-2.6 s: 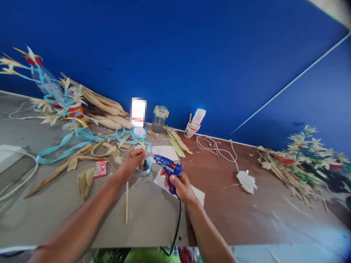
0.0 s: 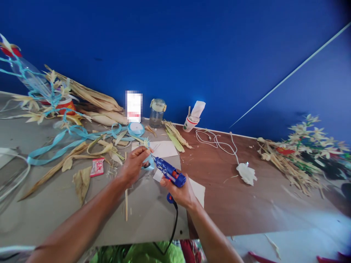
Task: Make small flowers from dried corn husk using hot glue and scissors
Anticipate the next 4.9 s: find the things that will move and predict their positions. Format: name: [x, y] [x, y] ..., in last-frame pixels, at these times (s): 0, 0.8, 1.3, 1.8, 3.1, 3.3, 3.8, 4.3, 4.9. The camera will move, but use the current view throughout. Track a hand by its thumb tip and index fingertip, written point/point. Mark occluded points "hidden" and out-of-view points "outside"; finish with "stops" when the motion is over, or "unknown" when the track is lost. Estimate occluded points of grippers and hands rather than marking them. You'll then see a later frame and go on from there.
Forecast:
blue hot glue gun: [170, 173] [169, 173] [168, 174] [171, 177] [167, 161] [163, 164] [163, 169] stops
small corn husk flower with light blue ribbon: [150, 151] [150, 151] [149, 150] [149, 151] [150, 152] [150, 152] [155, 157] stops
left hand: [152, 151]/[152, 155] [152, 152]/[152, 155] [152, 152]/[152, 155] [151, 150]/[152, 154] [151, 151]/[152, 155] [151, 152]/[151, 156] [158, 159]/[154, 163] [159, 160]/[155, 164] [158, 157]/[159, 160]
right hand: [161, 180]/[164, 182] [160, 180]/[168, 183] [159, 180]/[167, 183] [161, 185]/[169, 185] [161, 170]/[171, 162] [163, 174]/[169, 164] [156, 157]/[155, 154] [157, 159]/[160, 157] [156, 157]/[161, 159]

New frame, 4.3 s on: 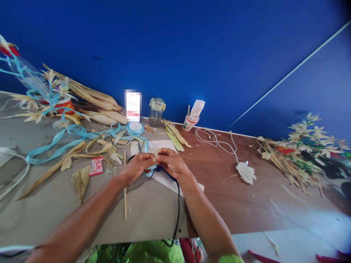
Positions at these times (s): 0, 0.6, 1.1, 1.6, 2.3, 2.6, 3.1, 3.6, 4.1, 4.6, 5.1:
left hand: [157, 159]/[154, 163] [156, 156]/[157, 159] [156, 156]/[155, 155] [157, 159]/[156, 160] [157, 165]/[155, 165] [156, 166]/[155, 167] [158, 164]/[153, 166] [158, 162]/[153, 167] [157, 164]/[155, 165] [153, 154]/[151, 155] [145, 151]/[147, 150]
right hand: [156, 158]/[159, 156] [154, 156]/[159, 158] [155, 156]/[159, 158] [156, 154]/[160, 154] [155, 155]/[160, 156] [154, 157]/[159, 157] [155, 157]/[160, 157] [156, 156]/[161, 157] [155, 155]/[159, 156] [156, 154]/[157, 156] [165, 151]/[164, 154]

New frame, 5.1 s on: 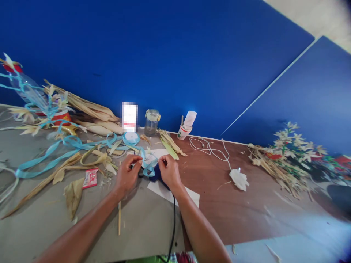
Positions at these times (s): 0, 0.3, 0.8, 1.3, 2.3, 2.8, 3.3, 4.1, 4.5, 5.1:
black-handled scissors: [140, 172] [140, 172] [140, 172] [140, 172] [135, 167] [144, 170] [148, 171] [136, 168] [134, 167] [132, 168]
small corn husk flower with light blue ribbon: [147, 164] [149, 166] [147, 165] [114, 146] [121, 153] [123, 155] [120, 153] [125, 154] [127, 157] [127, 162]
left hand: [141, 160]/[143, 160] [144, 165]/[148, 162] [143, 167]/[146, 167] [116, 145]/[114, 145] [122, 151]/[122, 148] [125, 152]/[123, 149] [120, 149]/[118, 147] [129, 152]/[127, 147] [131, 153]/[129, 149] [130, 156]/[133, 145]
right hand: [160, 161]/[159, 163] [155, 168]/[155, 170] [150, 166]/[151, 163] [141, 161]/[141, 162] [138, 172]/[140, 170] [147, 172]/[142, 170] [150, 171]/[147, 176] [138, 172]/[131, 175] [134, 172]/[129, 173] [134, 173]/[129, 177]

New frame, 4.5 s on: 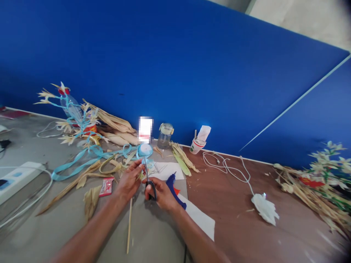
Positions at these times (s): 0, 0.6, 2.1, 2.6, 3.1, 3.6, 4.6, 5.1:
small corn husk flower with light blue ribbon: [141, 169] [141, 174] [137, 181] stops
left hand: [145, 166]/[144, 161] [144, 169]/[147, 157] [140, 173]/[147, 160] [141, 173]/[143, 167] [143, 172]/[142, 168] stops
right hand: [147, 186]/[142, 186] [148, 187]/[142, 190] [149, 190]/[139, 193] [149, 192]/[136, 191] [148, 192]/[136, 191] [149, 191]/[137, 191] [149, 191]/[138, 193] [151, 190]/[139, 193]

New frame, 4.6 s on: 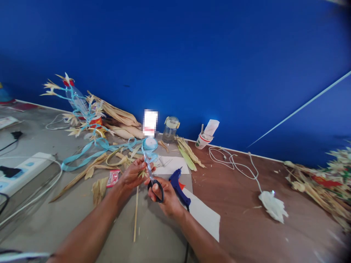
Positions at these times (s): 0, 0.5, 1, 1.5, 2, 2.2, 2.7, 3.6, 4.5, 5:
right hand: [156, 185]/[145, 186] [157, 184]/[146, 186] [156, 183]/[145, 186] [156, 182]/[147, 187] [156, 182]/[147, 186] [160, 180]/[150, 184] [161, 178]/[151, 184] [162, 179]/[151, 186] [155, 180]/[156, 192] [156, 179]/[152, 189]

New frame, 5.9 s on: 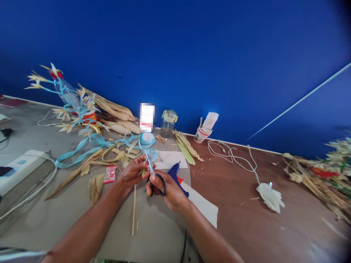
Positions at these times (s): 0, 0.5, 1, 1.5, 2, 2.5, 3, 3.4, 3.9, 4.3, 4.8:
black-handled scissors: [153, 175] [152, 177] [153, 178] [154, 174] [155, 176] [170, 167] [177, 158] [175, 155] [175, 152] [176, 149] [171, 148]
small corn husk flower with light blue ribbon: [143, 171] [142, 170] [142, 171] [145, 174] [145, 176] [147, 172] [144, 166] [145, 166] [145, 164] [147, 161] [146, 161]
left hand: [149, 165]/[148, 163] [146, 163]/[145, 162] [146, 163]/[146, 160] [149, 168]/[152, 166] [149, 170]/[151, 169] [151, 168]/[152, 164] [147, 160]/[151, 148] [149, 159]/[149, 157] [149, 159]/[151, 151] [149, 158]/[150, 154] [147, 156]/[148, 152]
right hand: [152, 175]/[145, 182] [150, 178]/[145, 185] [147, 182]/[150, 189] [152, 174]/[148, 184] [155, 175]/[149, 185] [169, 165]/[160, 174] [172, 164]/[181, 152] [172, 159]/[179, 149] [172, 157]/[177, 148] [175, 156]/[174, 145] [170, 152]/[172, 144]

